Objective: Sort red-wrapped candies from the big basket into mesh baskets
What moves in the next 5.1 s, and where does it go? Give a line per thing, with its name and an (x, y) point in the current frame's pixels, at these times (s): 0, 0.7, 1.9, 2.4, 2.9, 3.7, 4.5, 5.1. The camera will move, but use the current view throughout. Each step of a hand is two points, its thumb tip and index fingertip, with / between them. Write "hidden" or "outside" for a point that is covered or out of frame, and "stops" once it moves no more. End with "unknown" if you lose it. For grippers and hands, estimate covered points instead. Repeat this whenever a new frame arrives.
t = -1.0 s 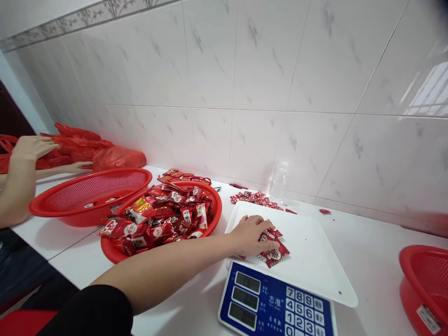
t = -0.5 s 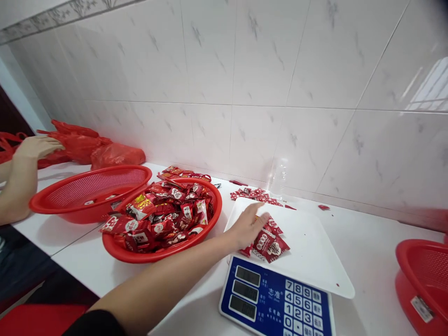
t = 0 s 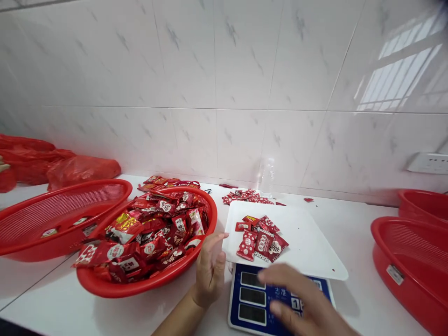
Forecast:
bunch of red-wrapped candies: (260, 239) (248, 234) (262, 203) (249, 214) (251, 219) (262, 226) (264, 229) (263, 225)
left hand: (220, 255)/(221, 237) (220, 255)/(223, 241) (222, 250)/(226, 241) (224, 251)/(229, 243) (225, 251)/(231, 244) (227, 252)/(233, 246) stops
right hand: (269, 310)/(255, 283) (243, 249)/(242, 229) (254, 201)/(259, 197) (243, 219)/(249, 205) (241, 219)/(246, 213) (257, 229)/(254, 221) (260, 228)/(260, 222) (256, 226)/(258, 213)

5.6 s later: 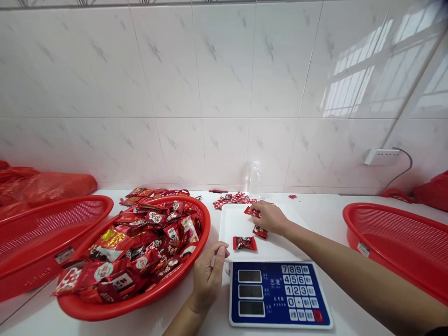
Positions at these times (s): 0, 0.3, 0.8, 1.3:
bunch of red-wrapped candies: (256, 219) (281, 209) (395, 221) hidden
right hand: (252, 217)/(252, 213) (280, 205)/(273, 199) (389, 211)/(387, 207) (359, 212)/(362, 212)

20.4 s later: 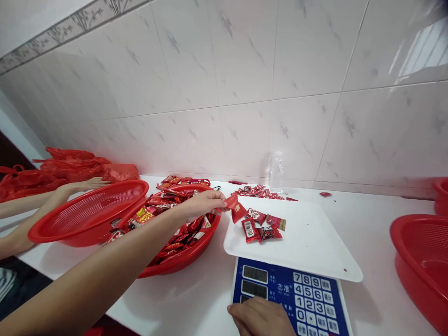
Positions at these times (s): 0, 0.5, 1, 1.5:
red-wrapped candy: (235, 206) (250, 218) (267, 230) (244, 230)
small pile of red-wrapped candies: (262, 226) (277, 225) (277, 227) (255, 227)
left hand: (225, 203)/(221, 204) (287, 233)/(278, 211) (275, 223)/(274, 210) (220, 261)/(228, 246)

